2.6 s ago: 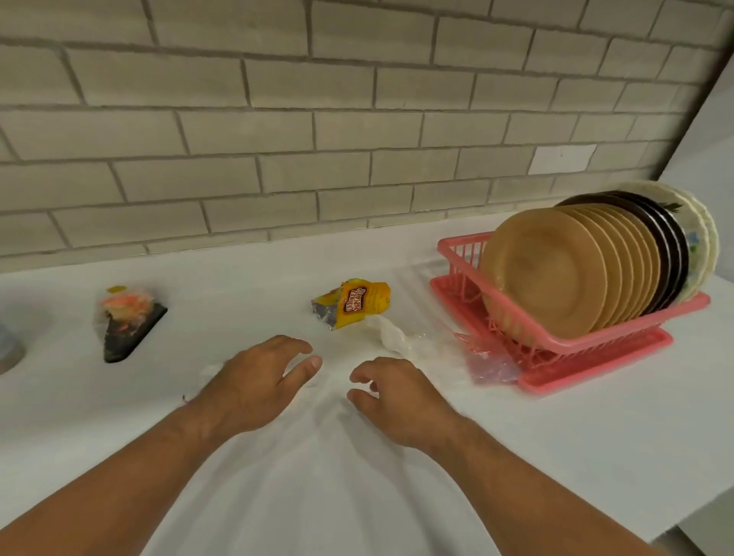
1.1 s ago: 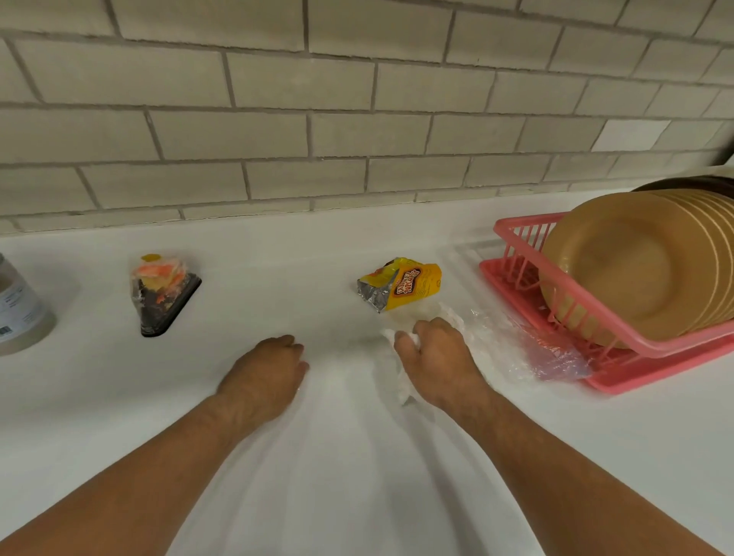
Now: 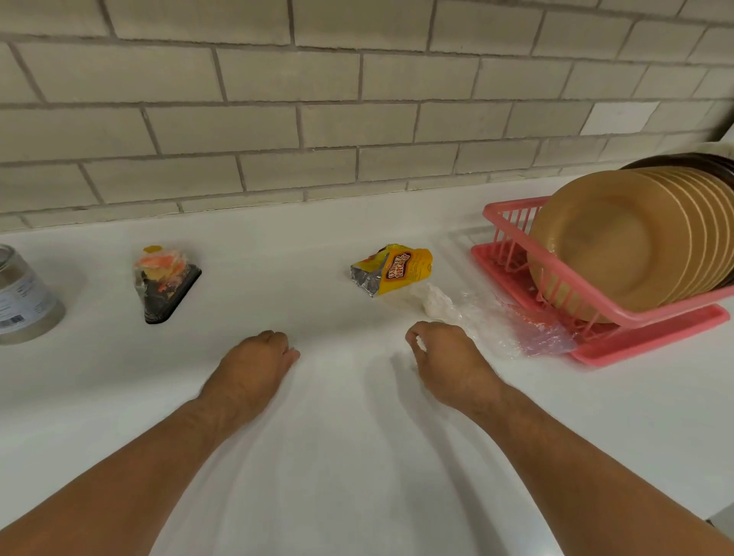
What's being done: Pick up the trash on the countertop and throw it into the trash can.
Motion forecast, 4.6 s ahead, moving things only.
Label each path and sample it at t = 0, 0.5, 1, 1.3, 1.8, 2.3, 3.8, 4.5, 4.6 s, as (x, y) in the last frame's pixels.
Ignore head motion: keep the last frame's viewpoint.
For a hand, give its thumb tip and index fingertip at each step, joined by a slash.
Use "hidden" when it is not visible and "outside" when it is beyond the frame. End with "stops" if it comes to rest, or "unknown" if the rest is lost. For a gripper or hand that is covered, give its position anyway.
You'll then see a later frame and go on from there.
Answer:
crumpled white tissue: (420, 343) hidden hidden hidden hidden hidden hidden outside outside
yellow snack wrapper: (392, 268) (392, 268) (406, 266) (406, 266) (380, 258) (388, 288) (631, 541) outside outside
clear plastic bag with pink edge: (522, 327) (491, 312) (473, 325) (471, 336) (487, 338) (510, 339) (672, 513) outside outside
crumpled white tissue: (439, 305) (439, 305) (439, 305) (439, 305) (439, 305) (439, 305) (701, 492) outside outside
left hand: (293, 346)/(276, 360) (387, 300)/(368, 316) (425, 255)/(389, 228) (423, 274)/(394, 275) (389, 251)/(372, 258) (393, 271)/(402, 277) (663, 497)/(648, 480) outside outside
right hand: (424, 342)/(410, 344) (492, 315)/(514, 292) (496, 328)/(509, 327) (517, 330)/(505, 320) (510, 298)/(514, 312) (527, 314)/(514, 308) outside/(682, 466) outside outside

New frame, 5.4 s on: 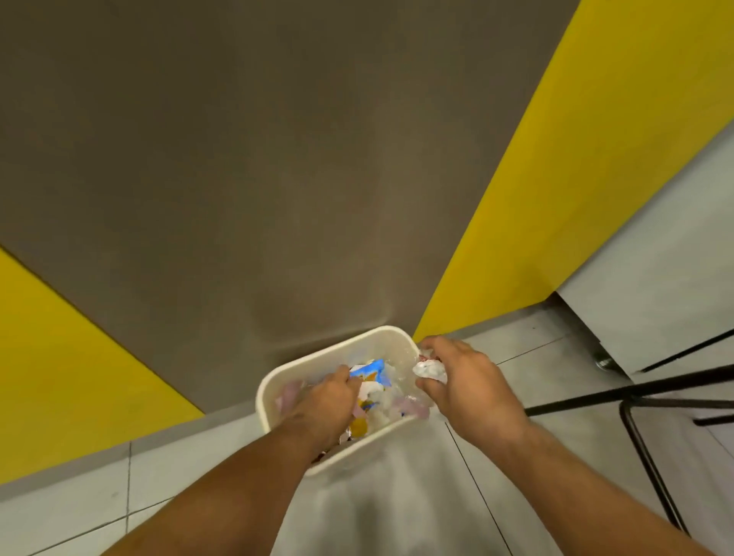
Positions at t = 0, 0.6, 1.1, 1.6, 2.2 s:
crumpled white tissue: (430, 370) (358, 391) (349, 411) (352, 410) (343, 417)
yellow snack wrapper: (358, 424) (350, 422) (330, 427) (340, 428) (310, 423)
crumpled white tissue: (369, 391) hidden hidden (294, 395) (299, 400)
left hand: (354, 406)/(361, 395) (341, 429)/(334, 402) (305, 412)/(304, 411) (316, 422)/(316, 413) (303, 371)/(293, 370)
right hand: (417, 374)/(417, 346) (355, 400)/(357, 380) (338, 408)/(347, 404) (360, 398)/(360, 377) (352, 400)/(341, 381)

